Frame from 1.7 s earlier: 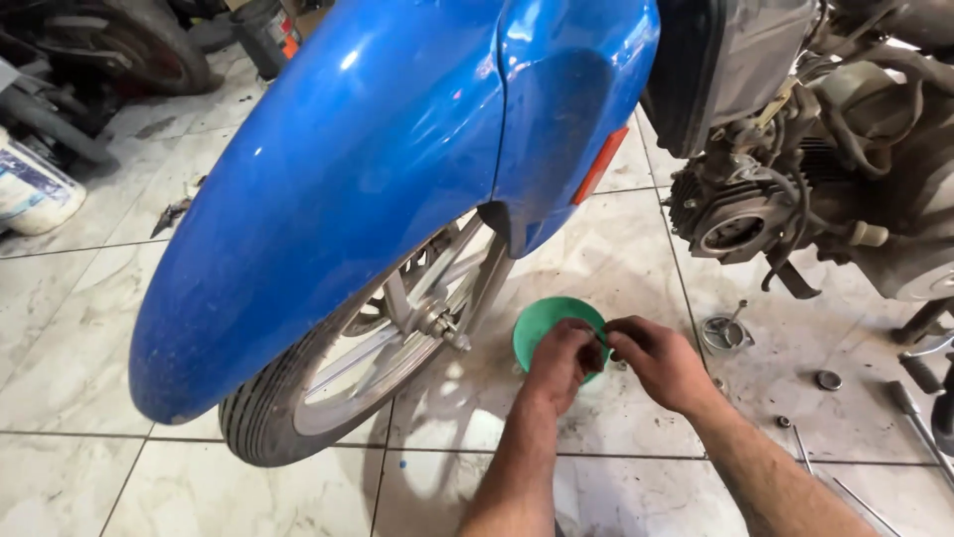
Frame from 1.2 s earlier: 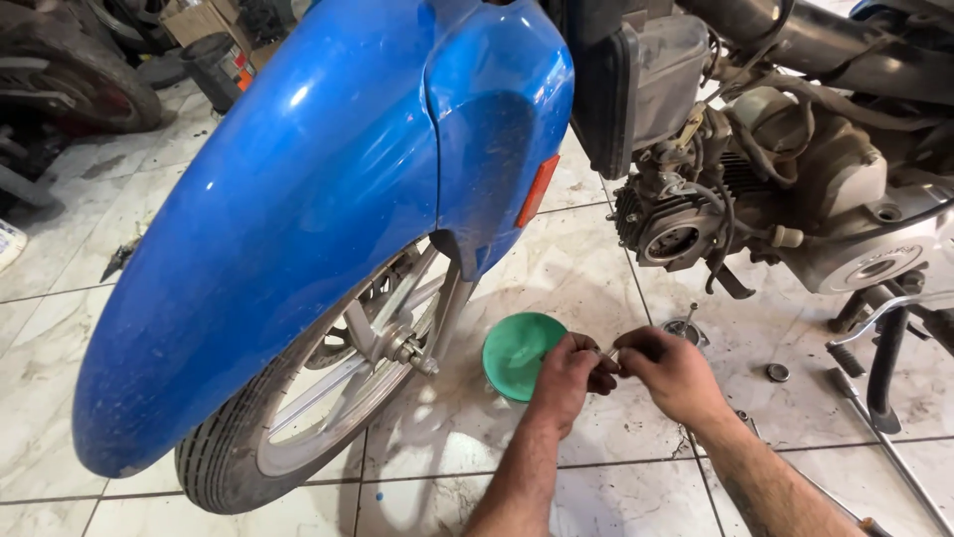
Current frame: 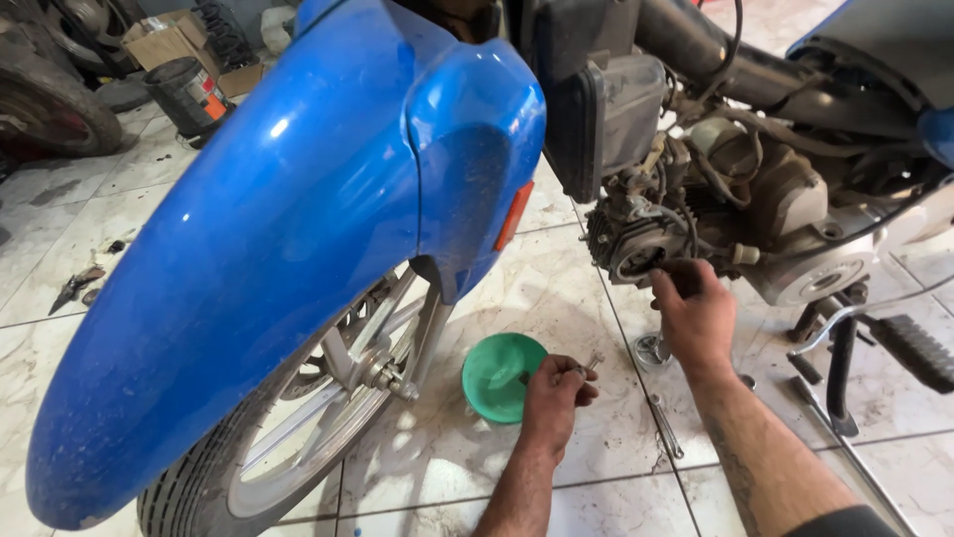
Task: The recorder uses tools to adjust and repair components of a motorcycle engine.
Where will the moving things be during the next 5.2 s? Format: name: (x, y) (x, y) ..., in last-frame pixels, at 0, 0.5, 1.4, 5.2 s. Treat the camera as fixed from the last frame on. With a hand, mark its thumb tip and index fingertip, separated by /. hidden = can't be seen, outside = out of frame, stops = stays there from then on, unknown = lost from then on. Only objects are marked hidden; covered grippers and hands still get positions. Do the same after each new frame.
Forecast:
right hand: (654, 273)/(663, 268) (650, 257)/(659, 257) (654, 246)/(654, 256) (677, 273)/(679, 280)

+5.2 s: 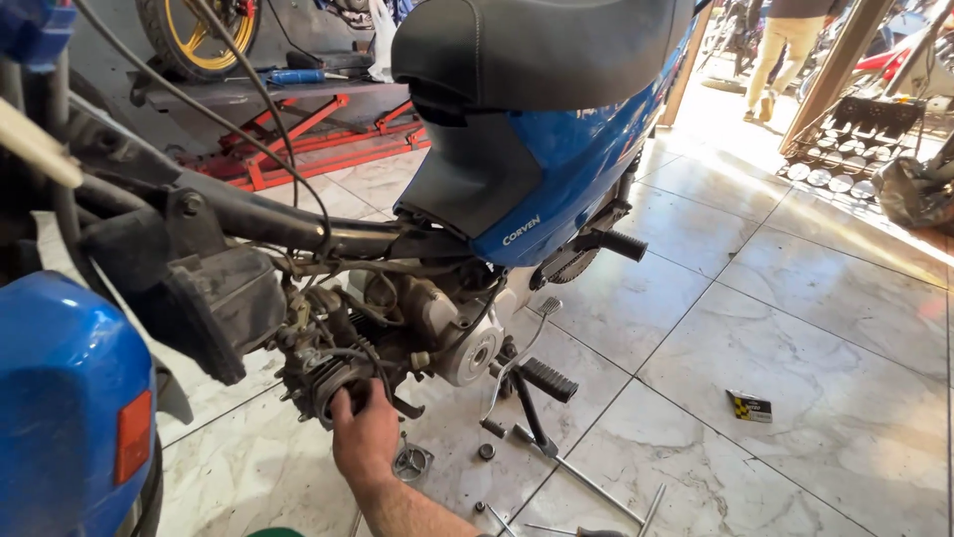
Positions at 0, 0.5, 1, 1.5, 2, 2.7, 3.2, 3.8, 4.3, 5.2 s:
right hand: (340, 388)/(352, 389) (332, 509)/(336, 481) (306, 483)/(321, 468) (310, 422)/(328, 422) (304, 428)/(309, 433) (306, 424)/(307, 428) (305, 419)/(304, 432) (310, 416)/(301, 433) (307, 419)/(308, 431) (311, 416)/(311, 430)

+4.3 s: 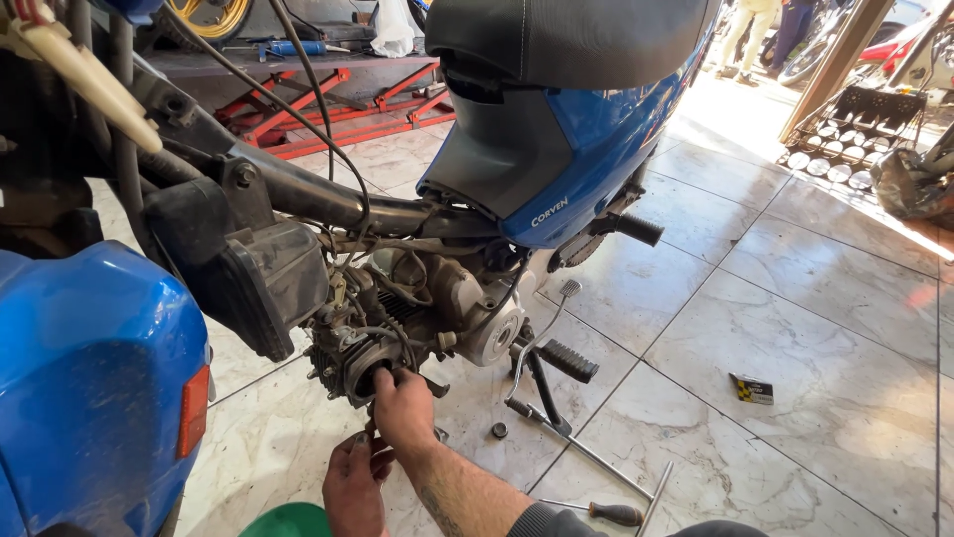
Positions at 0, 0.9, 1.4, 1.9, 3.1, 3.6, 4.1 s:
right hand: (380, 371)/(377, 384) (381, 369)/(379, 384) (385, 369)/(375, 387) (379, 370)/(374, 389) (374, 390)/(379, 378) stops

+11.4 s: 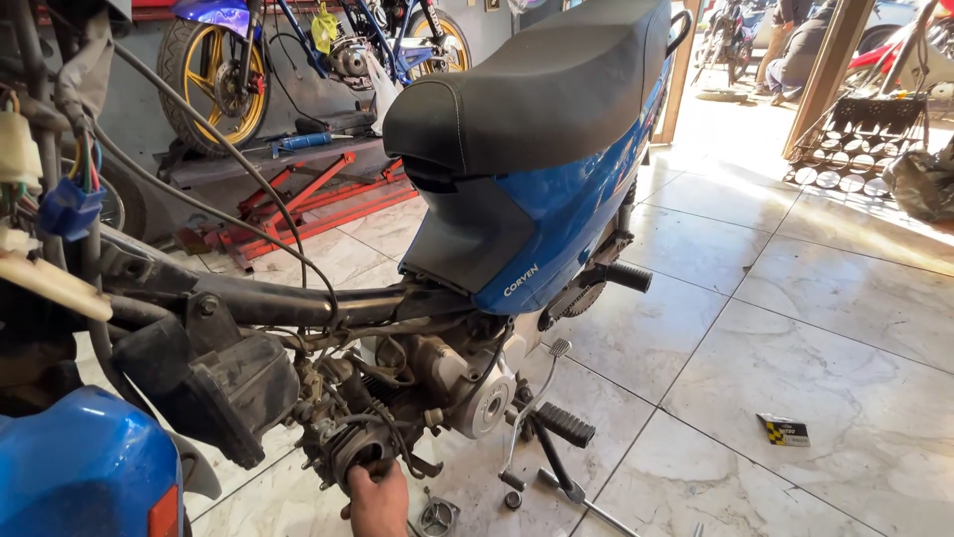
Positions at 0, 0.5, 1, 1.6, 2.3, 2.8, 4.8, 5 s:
small steel wrench: hidden hidden hidden outside outside (419, 532) hidden (366, 505)
right hand: (359, 463)/(363, 472) (362, 454)/(360, 469) outside outside outside (411, 531)/(412, 533) (376, 511)/(380, 507) (377, 513)/(382, 513)

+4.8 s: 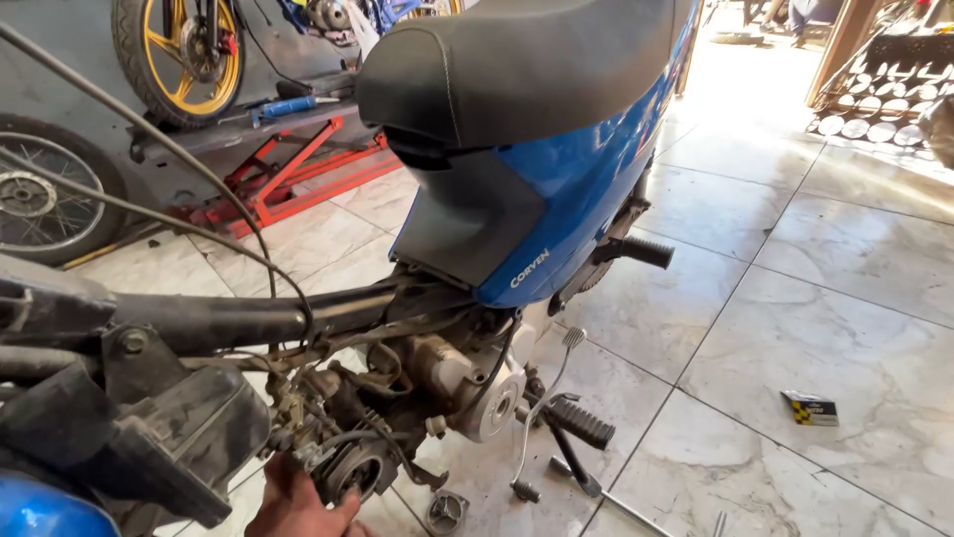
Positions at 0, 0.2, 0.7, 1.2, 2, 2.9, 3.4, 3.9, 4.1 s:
right hand: (370, 504)/(377, 497) (373, 505)/(380, 502) (362, 515)/(356, 513) (354, 520)/(348, 511) (373, 514)/(369, 507) (353, 531)/(343, 521) (359, 530)/(358, 527) (371, 513)/(366, 512) (363, 523)/(357, 523)

